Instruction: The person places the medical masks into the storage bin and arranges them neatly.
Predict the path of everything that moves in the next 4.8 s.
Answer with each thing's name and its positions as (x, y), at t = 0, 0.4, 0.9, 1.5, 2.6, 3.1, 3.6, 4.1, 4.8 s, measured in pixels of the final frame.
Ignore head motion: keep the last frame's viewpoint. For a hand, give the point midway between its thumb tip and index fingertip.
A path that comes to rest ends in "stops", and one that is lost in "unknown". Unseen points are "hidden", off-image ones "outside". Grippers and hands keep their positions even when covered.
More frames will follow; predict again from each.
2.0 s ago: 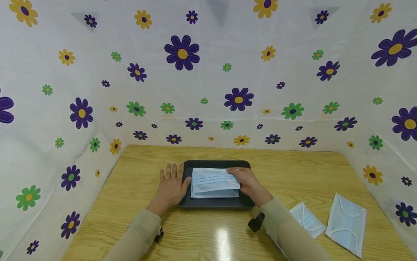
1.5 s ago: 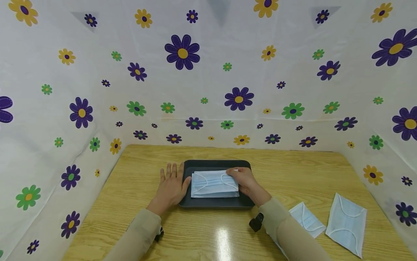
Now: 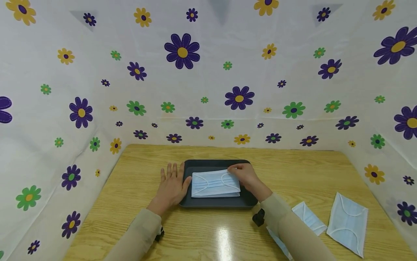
light blue medical mask: (302, 223) (302, 223) (302, 223) (302, 223) (302, 223) (302, 223) (302, 223) (299, 234) (299, 229)
right hand: (229, 169) (230, 168) (233, 166) (240, 164) (292, 179) (298, 186) (302, 190) stops

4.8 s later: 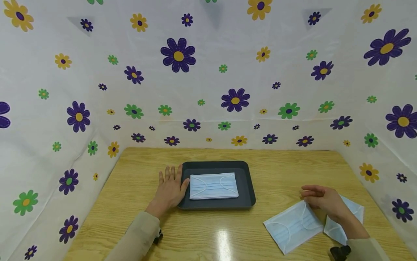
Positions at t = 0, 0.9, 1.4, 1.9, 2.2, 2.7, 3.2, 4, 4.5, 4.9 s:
light blue medical mask: (293, 226) (293, 219) (293, 213) (293, 210) (292, 207) (290, 206) (290, 203) (290, 196) (290, 189) (282, 185)
right hand: (301, 191) (302, 191) (302, 189) (300, 189) (300, 189) (297, 188) (298, 188) (300, 183) (300, 178) (292, 173)

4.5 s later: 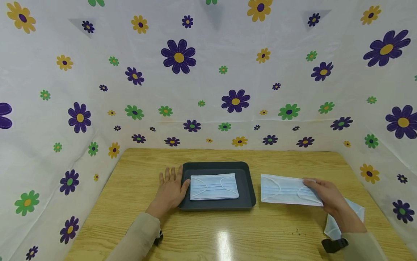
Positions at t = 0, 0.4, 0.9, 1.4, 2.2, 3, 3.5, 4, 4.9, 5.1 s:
light blue medical mask: (290, 190) (282, 185) (265, 182) (247, 180) (229, 181) (216, 182) (214, 182) stops
right hand: (300, 179) (293, 174) (276, 170) (259, 168) (241, 167) (229, 169) (226, 170) stops

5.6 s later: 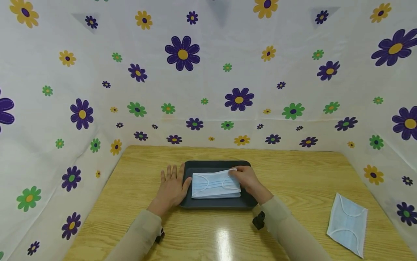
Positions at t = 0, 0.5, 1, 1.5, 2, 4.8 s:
right hand: (229, 171) (234, 169) (236, 168) (240, 167) (259, 168) (359, 206)

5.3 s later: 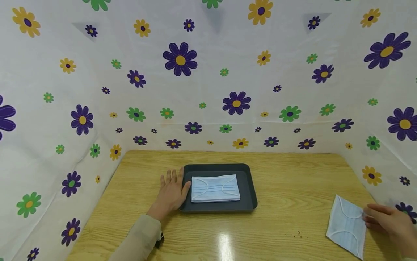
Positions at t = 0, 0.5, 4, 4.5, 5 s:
light blue medical mask: (347, 226) (341, 228) (318, 209) (310, 203) (302, 191)
right hand: (364, 209) (359, 212) (326, 197) (320, 191) (314, 181)

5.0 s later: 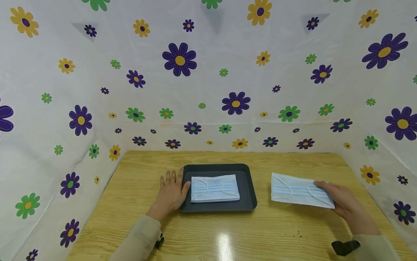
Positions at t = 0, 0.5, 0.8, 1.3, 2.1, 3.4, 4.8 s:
light blue medical mask: (301, 191) (284, 182) (267, 180) (249, 181) (225, 183) (215, 185) (215, 186)
right hand: (314, 181) (295, 172) (277, 170) (259, 170) (237, 171) (227, 173) (226, 174)

